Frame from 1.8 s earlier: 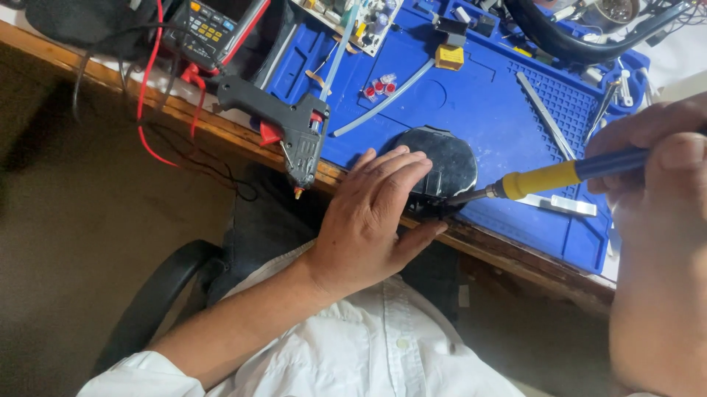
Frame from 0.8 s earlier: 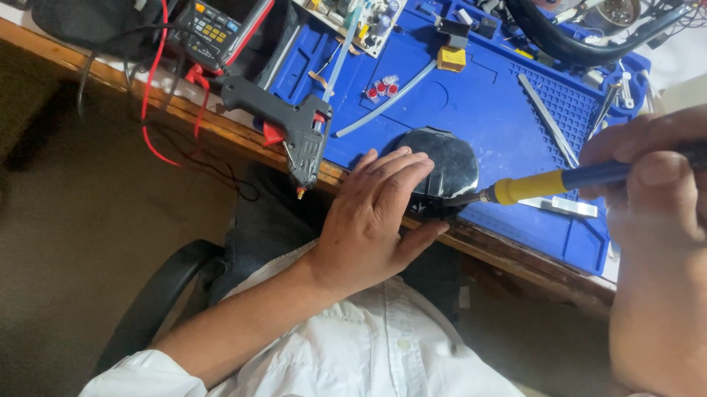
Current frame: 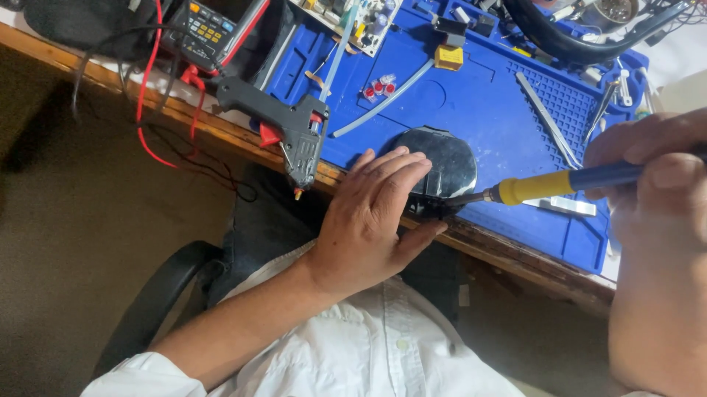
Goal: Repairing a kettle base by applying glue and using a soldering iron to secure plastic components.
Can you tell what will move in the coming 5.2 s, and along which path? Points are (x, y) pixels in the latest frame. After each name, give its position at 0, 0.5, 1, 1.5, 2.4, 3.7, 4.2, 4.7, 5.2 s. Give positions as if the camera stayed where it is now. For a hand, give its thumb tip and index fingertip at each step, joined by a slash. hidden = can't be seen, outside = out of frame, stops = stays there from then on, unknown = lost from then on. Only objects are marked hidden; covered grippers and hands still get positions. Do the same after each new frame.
blue and yellow soldering iron: (568, 182) (577, 183) (575, 182) (570, 184) (556, 186) (571, 193) (564, 189) (567, 189) (587, 177)
right hand: (640, 134)/(618, 150) (644, 141)/(624, 159) (639, 136)/(622, 159) (630, 135)/(614, 161) (615, 144)/(606, 176) (681, 184)/(643, 169) (677, 188)/(640, 169) (677, 169)/(637, 150) (690, 145)/(648, 128)

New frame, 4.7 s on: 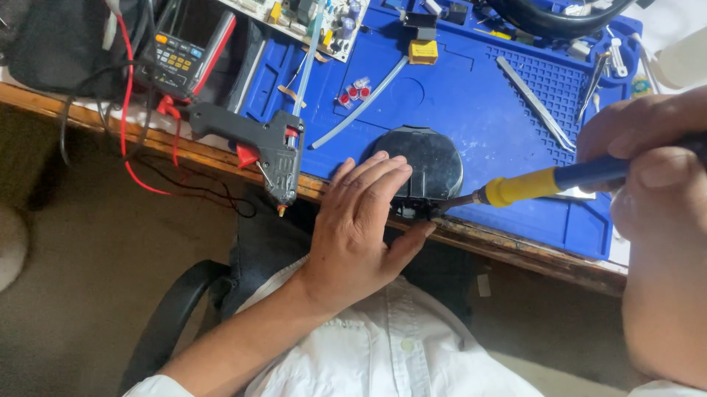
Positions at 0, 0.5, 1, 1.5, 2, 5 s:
round black kettle base: (416, 173) (416, 172) (409, 171) (405, 174) (403, 172) (371, 186)
blue and yellow soldering iron: (553, 180) (573, 165) (582, 136) (553, 148) (553, 148) hidden
left hand: (428, 224)/(409, 173) (429, 224)/(411, 172) (421, 231)/(440, 220) (425, 227)/(434, 218) (425, 226)/(428, 216) (305, 297)/(314, 277)
right hand: (663, 149)/(624, 132) (675, 122)/(634, 107) (669, 98)/(625, 99) (598, 117)/(612, 116) (612, 105)/(619, 115) outside

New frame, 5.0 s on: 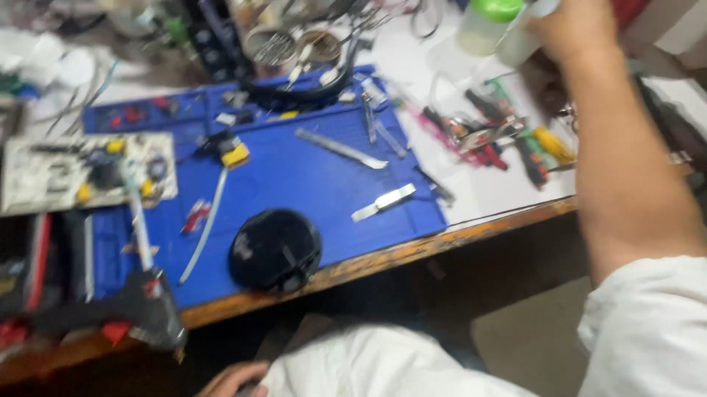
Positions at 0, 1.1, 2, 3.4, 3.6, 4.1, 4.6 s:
round black kettle base: (275, 250) (292, 235) (304, 234) (302, 236) (302, 236) (307, 248) (302, 247)
left hand: (263, 389)/(265, 363) (285, 251)/(263, 217) (293, 258)/(259, 222) (310, 283)/(264, 224) (305, 279)/(265, 226) (298, 295)/(275, 237) (308, 301)/(283, 239)
right hand: (528, 24)/(553, 13) (322, 280)/(329, 269) (324, 265)/(321, 262) (329, 268)/(326, 259) (330, 266)/(327, 259) (330, 273)/(330, 249) (330, 279)/(327, 257)

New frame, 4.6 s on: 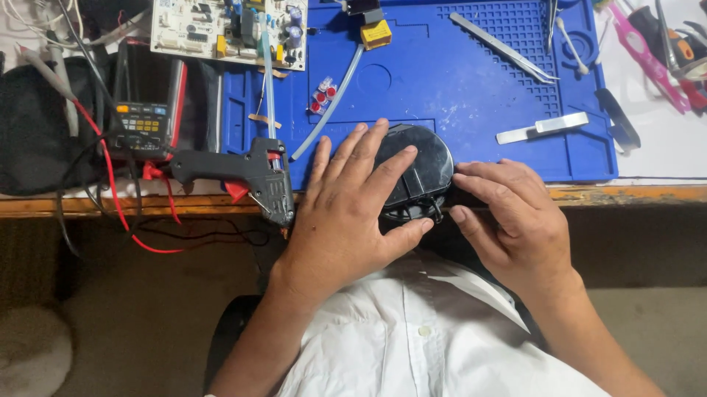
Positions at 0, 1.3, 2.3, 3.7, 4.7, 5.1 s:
left hand: (427, 224)/(413, 152) (434, 217)/(412, 152) (444, 219)/(414, 146) stops

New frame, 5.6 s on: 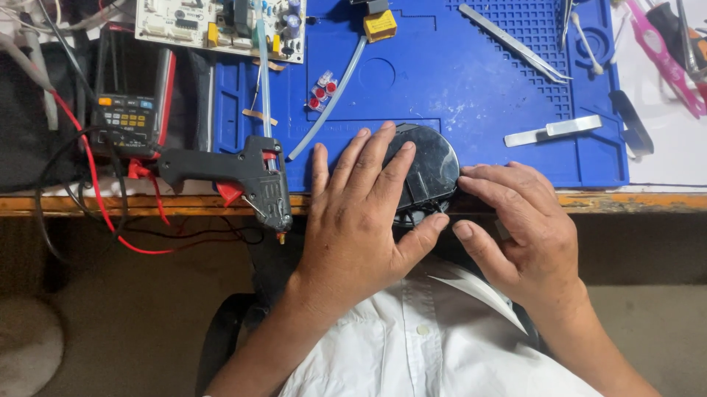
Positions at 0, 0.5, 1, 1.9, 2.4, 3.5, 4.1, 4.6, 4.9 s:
round black kettle base: (412, 172) (413, 172) (416, 173) (406, 176) (410, 175) (413, 170) (420, 181) stops
left hand: (443, 217)/(411, 146) (424, 232)/(411, 148) (420, 225)/(417, 146) (396, 258)/(381, 216) (328, 294)/(333, 270) (351, 296)/(354, 275) (428, 234)/(409, 185) (403, 213)/(406, 177) (406, 200)/(396, 158)
right hand: (458, 222)/(463, 184) (445, 235)/(464, 180) (443, 232)/(465, 183) (445, 226)/(460, 187) (447, 224)/(461, 184) (443, 227)/(460, 201) (450, 218)/(462, 182) (448, 209)/(463, 181) (454, 198)/(468, 168)

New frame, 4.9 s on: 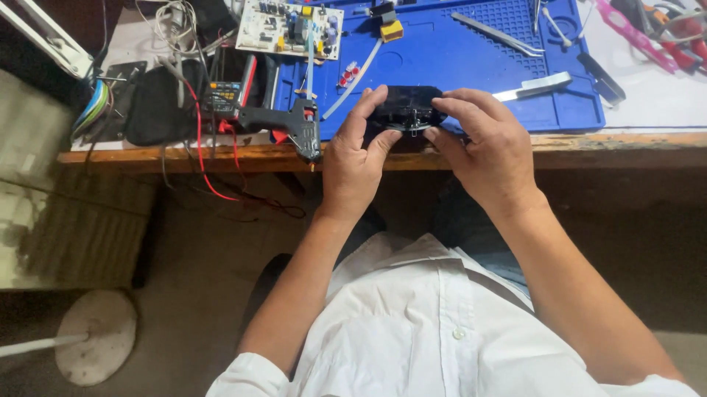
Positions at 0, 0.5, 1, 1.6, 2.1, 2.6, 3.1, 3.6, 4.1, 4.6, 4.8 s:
left hand: (397, 132)/(384, 92) (396, 130)/(383, 95) (408, 125)/(388, 92) (408, 129)/(387, 97) (407, 130)/(388, 98) (410, 145)/(393, 106) (411, 155)/(397, 114) stops
right hand: (433, 129)/(438, 100) (432, 127)/(434, 98) (427, 133)/(433, 106) (426, 135)/(431, 110) (427, 135)/(430, 110) (423, 150)/(431, 121) stops

